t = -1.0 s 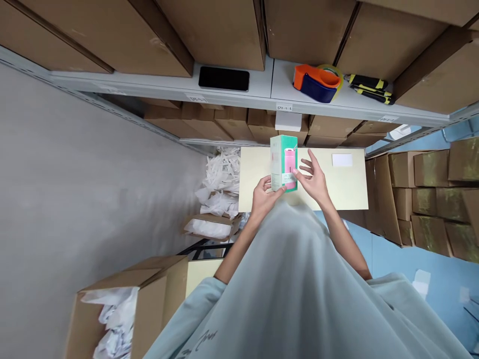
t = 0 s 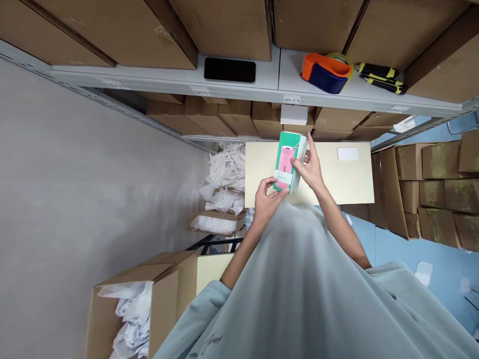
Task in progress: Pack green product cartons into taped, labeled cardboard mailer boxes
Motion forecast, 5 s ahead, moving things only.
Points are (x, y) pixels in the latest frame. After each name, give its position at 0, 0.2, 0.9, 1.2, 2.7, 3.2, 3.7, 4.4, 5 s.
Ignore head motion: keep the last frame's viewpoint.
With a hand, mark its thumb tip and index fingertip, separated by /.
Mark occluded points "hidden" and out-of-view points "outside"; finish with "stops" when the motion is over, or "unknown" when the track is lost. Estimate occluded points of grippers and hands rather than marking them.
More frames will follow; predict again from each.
green product carton with pink picture: (290, 162) (290, 165) (289, 164) (289, 168) (271, 191) (283, 164) (263, 167) (255, 156) (258, 158)
right hand: (284, 158)/(301, 129) (290, 157)/(301, 133) (286, 161)/(301, 134) (291, 161)/(299, 138) (276, 213)/(272, 217) (294, 150)/(296, 149) (267, 148)/(276, 153) (249, 161)/(255, 145) (222, 298)/(217, 282)

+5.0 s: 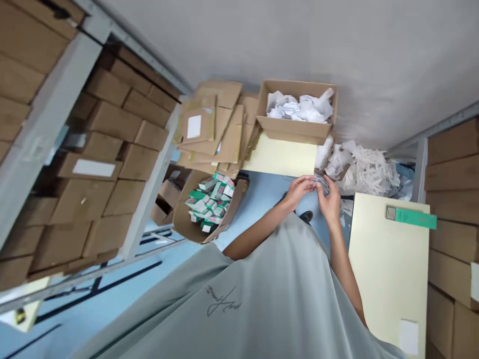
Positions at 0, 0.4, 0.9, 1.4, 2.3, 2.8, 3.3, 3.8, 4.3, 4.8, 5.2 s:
small brown cardboard mailer box: (197, 121) (197, 121) (197, 121) (188, 128) (350, 199) (399, 273) (415, 280) (412, 277) (424, 284) (423, 285) (426, 292)
left hand: (314, 182)/(314, 179) (225, 158)/(227, 154) (188, 142)/(187, 141) (180, 141)/(182, 141) (325, 197)/(326, 189) (406, 246)/(401, 236) (421, 253)/(422, 253) (414, 256)/(417, 258) (410, 282)/(424, 271) (422, 275)/(418, 264) (424, 269)/(415, 264)
right hand: (318, 184)/(322, 177) (232, 165)/(239, 162) (196, 136)/(197, 136) (179, 139)/(185, 143) (377, 254)/(397, 256) (404, 319)/(396, 314) (411, 309)/(400, 302) (397, 297)/(403, 296) (413, 300)/(419, 298) (412, 299)/(417, 296) (420, 306)/(420, 303)

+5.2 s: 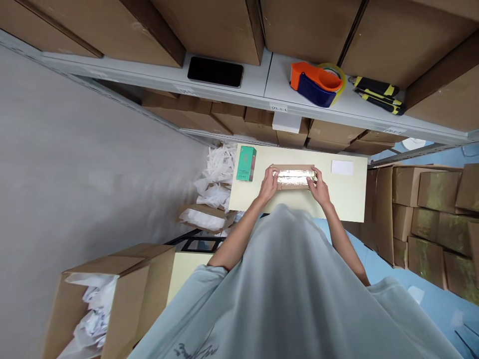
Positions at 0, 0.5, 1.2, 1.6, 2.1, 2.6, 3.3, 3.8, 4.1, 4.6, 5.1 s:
small brown cardboard mailer box: (293, 177) (293, 185) (275, 184) (275, 184) (275, 184) (275, 184) (275, 184) (275, 184) (275, 184) (275, 184) (274, 180)
orange and blue tape dispenser: (317, 84) (317, 84) (307, 81) (311, 81) (287, 166) (278, 182) (277, 194) (299, 207) (297, 185) (294, 184) (290, 184)
left hand: (278, 171)/(279, 173) (282, 181)/(282, 181) (304, 105)/(305, 97) (297, 125)/(298, 123) (277, 186)/(278, 180) (249, 185)/(251, 170) (264, 187)/(261, 186) (264, 192)/(265, 195) (268, 180)/(269, 185) (269, 178)/(270, 184) (279, 184)/(270, 169)

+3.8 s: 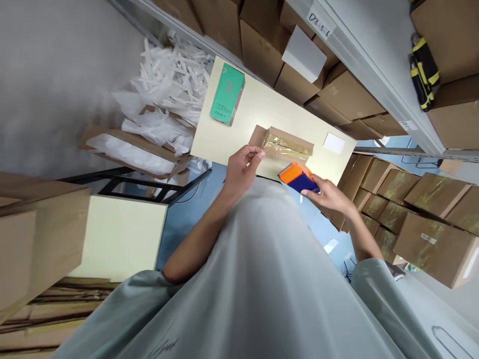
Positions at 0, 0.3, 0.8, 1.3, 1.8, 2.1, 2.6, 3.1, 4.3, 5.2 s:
small brown cardboard mailer box: (284, 148) (284, 148) (284, 148) (273, 138) (277, 144) (289, 149) stops
orange and blue tape dispenser: (299, 178) (297, 153) (291, 150) (290, 150) (291, 153) (314, 161) (330, 165) hidden (390, 32) (390, 32)
left hand: (263, 150)/(261, 154) (261, 135)/(259, 141) (258, 133)/(257, 140) (271, 144)/(262, 122) (274, 163)/(277, 131) (276, 161)/(276, 133) (278, 157)/(274, 132) (278, 158)/(275, 131) (273, 131)/(260, 117) (272, 143)/(268, 140)
right hand: (299, 191)/(303, 186) (297, 165)/(300, 162) (287, 157)/(295, 157) (286, 158)/(294, 159) (288, 163)/(292, 162) (313, 171)/(318, 172) (323, 172)/(328, 171) unknown

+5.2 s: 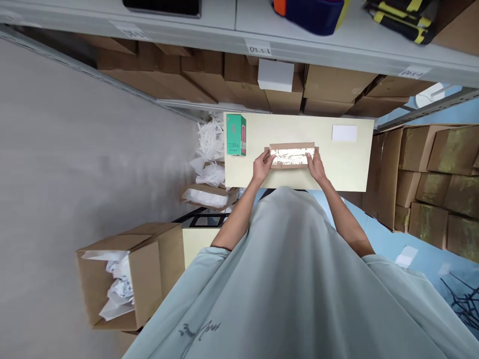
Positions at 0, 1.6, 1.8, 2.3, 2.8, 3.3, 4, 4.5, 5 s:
small brown cardboard mailer box: (292, 156) (283, 159) (284, 153) (284, 156) (286, 153) (249, 189) (176, 288) (162, 298) (174, 285)
left hand: (274, 153)/(273, 152) (262, 163)/(256, 152) (265, 162)/(264, 153) (275, 172)/(271, 167) (273, 174)/(276, 167) (243, 211)/(246, 207) (200, 291)/(199, 288) (175, 307)/(175, 302) (167, 306)/(156, 310)
right hand: (308, 153)/(312, 147) (307, 162)/(312, 160) (306, 161)/(311, 149) (309, 138)/(306, 133) (303, 148)/(302, 141) (267, 178)/(264, 168) (164, 273)/(158, 270) (141, 283)/(149, 276) (113, 284)/(108, 280)

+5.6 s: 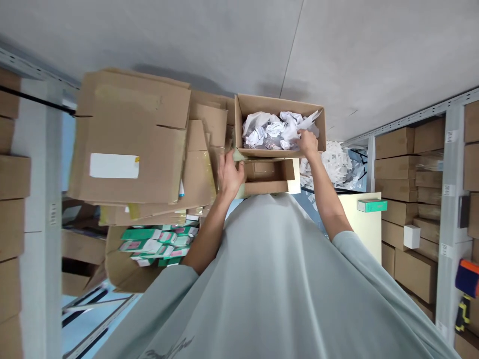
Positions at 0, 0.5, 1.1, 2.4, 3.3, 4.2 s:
crumpled white packing paper: (303, 130) (274, 156) (264, 171) (267, 169) hidden hidden
crumpled white packing paper: (254, 122) (254, 122) (254, 122) (250, 116) (269, 172) (264, 171)
left hand: (240, 163)/(235, 150) (272, 170)/(264, 148) (253, 176)/(259, 166) (244, 150)/(241, 145) (251, 174)/(255, 172) (239, 179)/(240, 179)
right hand: (299, 140)/(299, 133) (288, 163)/(283, 158) (282, 170)/(275, 167) (254, 109)/(258, 110) (282, 166)/(285, 171) (291, 173)/(293, 173)

